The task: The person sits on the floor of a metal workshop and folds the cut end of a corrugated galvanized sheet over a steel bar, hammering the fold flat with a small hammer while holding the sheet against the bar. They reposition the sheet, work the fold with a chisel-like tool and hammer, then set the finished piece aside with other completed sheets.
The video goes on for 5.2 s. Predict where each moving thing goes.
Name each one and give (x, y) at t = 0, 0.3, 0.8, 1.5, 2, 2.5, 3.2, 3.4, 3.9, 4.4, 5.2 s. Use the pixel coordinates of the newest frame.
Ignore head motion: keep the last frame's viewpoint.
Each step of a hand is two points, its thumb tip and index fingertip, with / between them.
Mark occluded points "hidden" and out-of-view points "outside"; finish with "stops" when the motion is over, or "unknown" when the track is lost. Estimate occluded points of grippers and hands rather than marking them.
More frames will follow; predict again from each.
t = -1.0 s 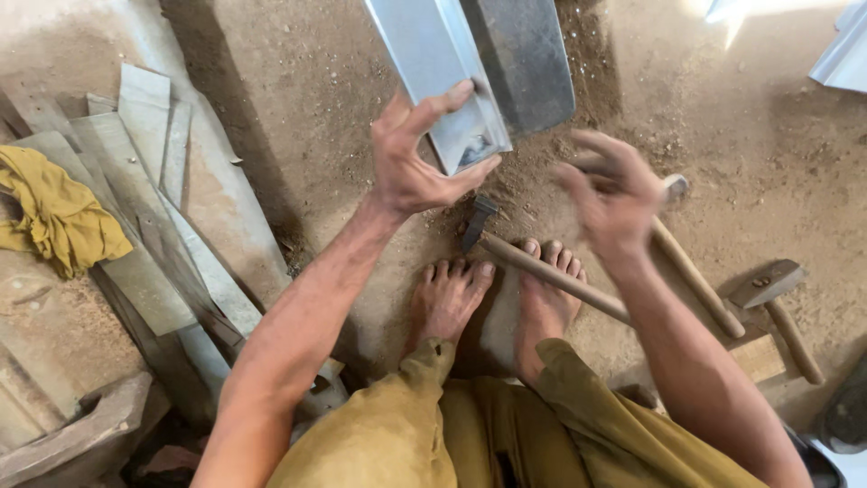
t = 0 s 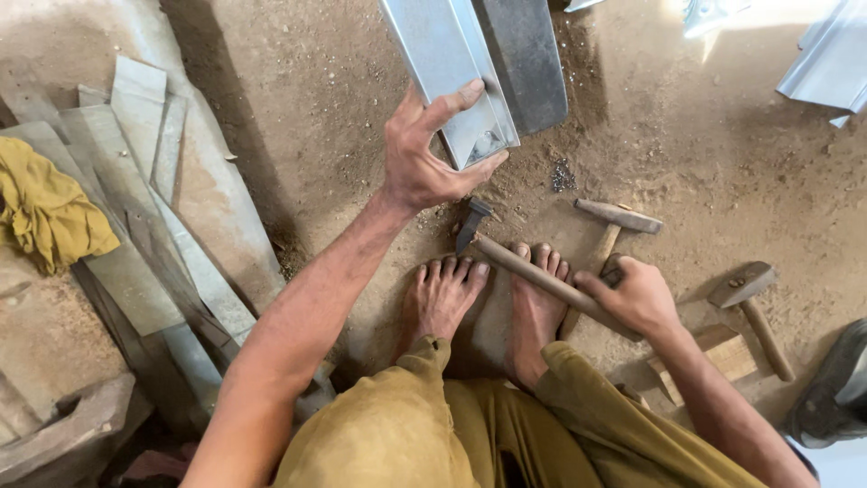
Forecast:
folded galvanized metal sheet: (447, 70) (450, 64) (447, 53) (444, 52) (449, 49) (449, 40) (451, 52) (455, 60) (495, 18) (508, 52) (532, 21)
cross-peen hammer with long head and pale handle: (604, 247) (645, 228) (565, 199) (596, 215) (616, 271) (562, 209) (538, 194) (578, 238) (668, 266) (710, 253) (710, 253)
left hand: (499, 157)/(479, 92) (501, 154)/(481, 84) (494, 151)/(483, 83) (500, 154)/(481, 88) (508, 153)/(490, 80) (511, 154)/(492, 81) (511, 153)/(494, 85) (505, 154)/(489, 86) (500, 101)/(516, 44) (486, 71)/outside (504, 37)/outside
right hand: (590, 277)/(609, 285) (664, 269)/(669, 247) (599, 252)/(619, 261) (606, 252)/(617, 247) (585, 262)/(608, 258) (581, 236)/(601, 248) (560, 226)/(582, 216) (571, 238)/(587, 218) (660, 282)/(685, 261) (557, 202)/(550, 189) (541, 73)/(583, 12)

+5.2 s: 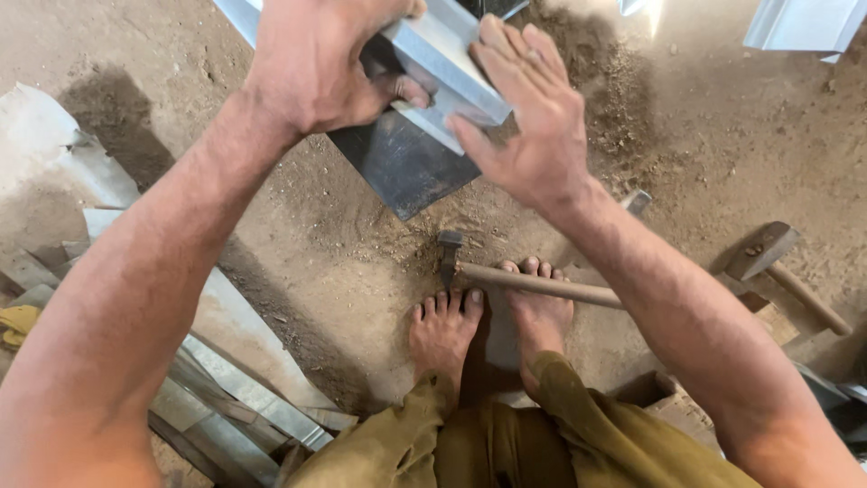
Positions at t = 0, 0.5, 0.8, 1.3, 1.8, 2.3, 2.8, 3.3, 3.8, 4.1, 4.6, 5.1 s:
folded galvanized metal sheet: (440, 61) (463, 120) (471, 136) (533, 103) (486, 120) (487, 119) (484, 107) (432, 8) (435, 6) outside outside outside
cross-peen hammer with long head and pale handle: (664, 244) (664, 244) (664, 244) (664, 244) (656, 291) (631, 302) (627, 238) (671, 232) (713, 227) stops
small dark chisel-headed hammer: (523, 282) (523, 282) (523, 282) (523, 282) (523, 282) (523, 282) (523, 282) (523, 282) (523, 282) (533, 286) (519, 237) (407, 264)
left hand: (421, 80)/(400, 18) (507, 66)/(474, 38) (453, 216)/(458, 76) (509, 174)/(493, 66) (483, 170)/(487, 64) (481, 169)/(486, 58) (486, 171)/(481, 68) (493, 170)/(480, 62) (484, 155)/(508, 65) (404, 82)/(428, 44) outside/(386, 6) outside
right hand: (461, 112)/(484, 44) (481, 155)/(472, 142) (470, 157)/(460, 148) (600, 215)/(625, 185) (668, 321)/(686, 306) (625, 286)/(626, 268) (635, 273)/(647, 269) (586, 272)/(596, 250) (634, 245)/(653, 217) (495, 276)/(510, 256) (505, 221)/(542, 147) (449, 231)/(438, 201)

